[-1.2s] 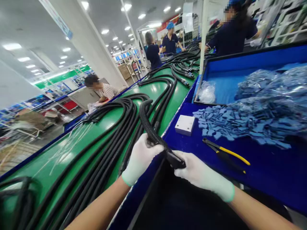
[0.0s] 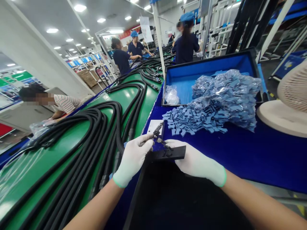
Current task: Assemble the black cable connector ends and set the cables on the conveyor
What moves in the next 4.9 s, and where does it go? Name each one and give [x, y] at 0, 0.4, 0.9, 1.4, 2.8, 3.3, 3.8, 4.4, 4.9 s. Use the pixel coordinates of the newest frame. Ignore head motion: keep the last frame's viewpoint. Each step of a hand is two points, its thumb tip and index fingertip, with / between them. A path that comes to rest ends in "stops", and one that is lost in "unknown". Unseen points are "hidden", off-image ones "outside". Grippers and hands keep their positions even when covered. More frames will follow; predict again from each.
black corrugated cable with connector: [118, 134] [119, 135] [119, 128] [120, 127] [119, 124] [108, 93] [120, 81] stops
yellow-handled pliers: [166, 146] [169, 150] [171, 147] hidden [195, 145] stops
small blue plastic clip: hidden hidden hidden hidden hidden hidden [194, 131] [154, 121] [148, 120]
left hand: [154, 139]/[154, 135] [156, 142]/[157, 137] [163, 132]/[166, 127] [162, 127]/[164, 122] unknown
right hand: [175, 156]/[162, 152] [175, 156]/[170, 158] [175, 155]/[171, 150] unknown

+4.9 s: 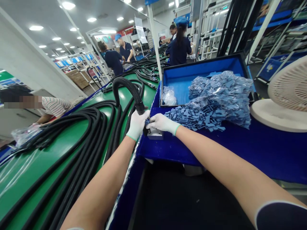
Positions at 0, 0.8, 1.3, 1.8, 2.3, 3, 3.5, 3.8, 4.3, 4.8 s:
black corrugated cable with connector: [121, 81] [90, 180] [89, 168] hidden hidden hidden hidden hidden hidden hidden
black corrugated cable with connector: hidden hidden [36, 167] [102, 151] [120, 141] [123, 134] [125, 134] [126, 132] [128, 132] [128, 127]
yellow-handled pliers: [196, 144] [196, 144] [196, 144] [196, 144] [194, 141] [172, 147] [174, 148] [175, 149] [176, 150] [189, 138]
small blue plastic clip: [148, 121] outside outside hidden hidden hidden hidden hidden hidden hidden
left hand: [149, 111]/[147, 108] outside [50, 206]/[62, 195] [143, 180]/[151, 176] [158, 154]/[159, 151] [159, 141]/[160, 139] [162, 142]/[162, 140] [163, 143]/[163, 140] [168, 137]/[167, 131] [170, 133]/[167, 126]
right hand: [147, 127]/[152, 128] [149, 131]/[151, 127] [126, 193]/[117, 171] [170, 189]/[163, 181] [199, 148]/[199, 147] [179, 153]/[168, 151] [180, 155]/[172, 156] [182, 155]/[177, 157] [179, 156]/[176, 153] [193, 152]/[188, 142]

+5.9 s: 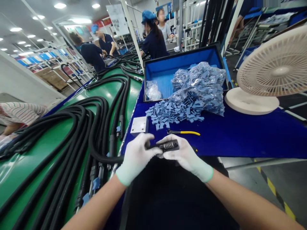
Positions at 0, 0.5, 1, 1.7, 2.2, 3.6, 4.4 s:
black corrugated cable with connector: [93, 141] [72, 108] [84, 67] [104, 71] [74, 130] hidden hidden
black corrugated cable with connector: hidden hidden hidden hidden hidden [87, 147] [87, 135]
yellow-handled pliers: [182, 134] [182, 134] [182, 134] [182, 134] [182, 134] [182, 134] [155, 147]
small blue plastic clip: hidden hidden [168, 121] [128, 121] [74, 172] hidden hidden
left hand: [160, 155]/[157, 143] [120, 132]/[120, 128] [126, 107]/[124, 104] [129, 109]/[128, 106] [75, 145]/[74, 137] [140, 169]/[146, 164] [139, 140]/[141, 133]
right hand: [165, 157]/[163, 144] [165, 128]/[170, 128] [169, 124]/[168, 120] [129, 126]/[134, 126] [132, 129]/[133, 128] [160, 172]/[159, 164] [154, 163]/[143, 149]

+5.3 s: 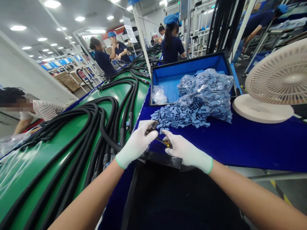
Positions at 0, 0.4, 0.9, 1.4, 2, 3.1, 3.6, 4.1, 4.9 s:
black corrugated cable with connector: [103, 128] [108, 126] [107, 123] [108, 127] [108, 127] [91, 85] hidden hidden [101, 87]
yellow-handled pliers: [166, 143] [165, 141] [182, 145] stops
small blue plastic clip: hidden hidden hidden hidden hidden hidden [173, 125] [152, 122] [132, 125]
left hand: [156, 130]/[158, 120] [158, 127]/[161, 121] [161, 137]/[161, 127] [168, 150]/[175, 145] [169, 155]/[170, 130] [130, 108]/[129, 106] unknown
right hand: [167, 149]/[162, 139] [163, 145]/[164, 144] [174, 158]/[171, 141] [173, 158]/[168, 138] [172, 160]/[165, 138] [185, 128]/[184, 123] [179, 129]/[174, 122] [149, 129]/[149, 129] [134, 130]/[139, 129]

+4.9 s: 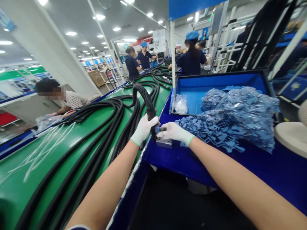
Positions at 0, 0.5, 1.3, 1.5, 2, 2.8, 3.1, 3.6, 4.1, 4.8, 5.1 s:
black corrugated cable with connector: [139, 88] [88, 182] hidden hidden hidden hidden hidden hidden hidden hidden hidden
black corrugated cable with connector: hidden hidden [88, 147] [117, 133] [134, 131] [132, 125] [133, 123] [139, 124] [137, 123] [141, 124] [137, 125]
yellow-handled pliers: [210, 163] [210, 163] [210, 163] [210, 163] [210, 159] [194, 162] [191, 162] [191, 156] [237, 168] stops
small blue plastic clip: [157, 130] outside outside hidden hidden hidden hidden hidden hidden hidden hidden
left hand: [159, 116]/[158, 113] [77, 211]/[80, 206] [102, 167]/[98, 171] [133, 167]/[125, 153] [170, 162]/[170, 157] [175, 149]/[174, 142] [175, 146]/[175, 139] [184, 142]/[184, 136] unknown
right hand: [158, 134]/[162, 134] [161, 136]/[162, 135] [127, 217]/[124, 172] [152, 203]/[140, 178] [218, 166]/[218, 167] [191, 173]/[181, 164] [188, 169]/[189, 168] [187, 164]/[188, 161] [200, 175]/[196, 154] [193, 170]/[187, 142] [193, 166]/[189, 149]

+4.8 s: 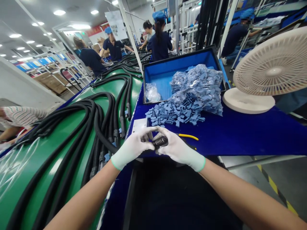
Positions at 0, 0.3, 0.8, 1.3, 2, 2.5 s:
black corrugated cable with connector: [97, 125] [94, 128] [82, 101] [91, 89] [93, 88] [62, 101]
small blue plastic clip: hidden hidden hidden [167, 118] [130, 121] [103, 144]
left hand: [156, 146]/[157, 129] [155, 145]/[152, 140] [119, 117]/[119, 115] [128, 110]/[127, 108] [129, 111]/[128, 108] [92, 126]/[94, 125]
right hand: [160, 151]/[153, 129] [160, 148]/[156, 134] [167, 124]/[169, 123] [170, 123]/[168, 120] [134, 125]/[134, 126] [129, 128]/[132, 128]

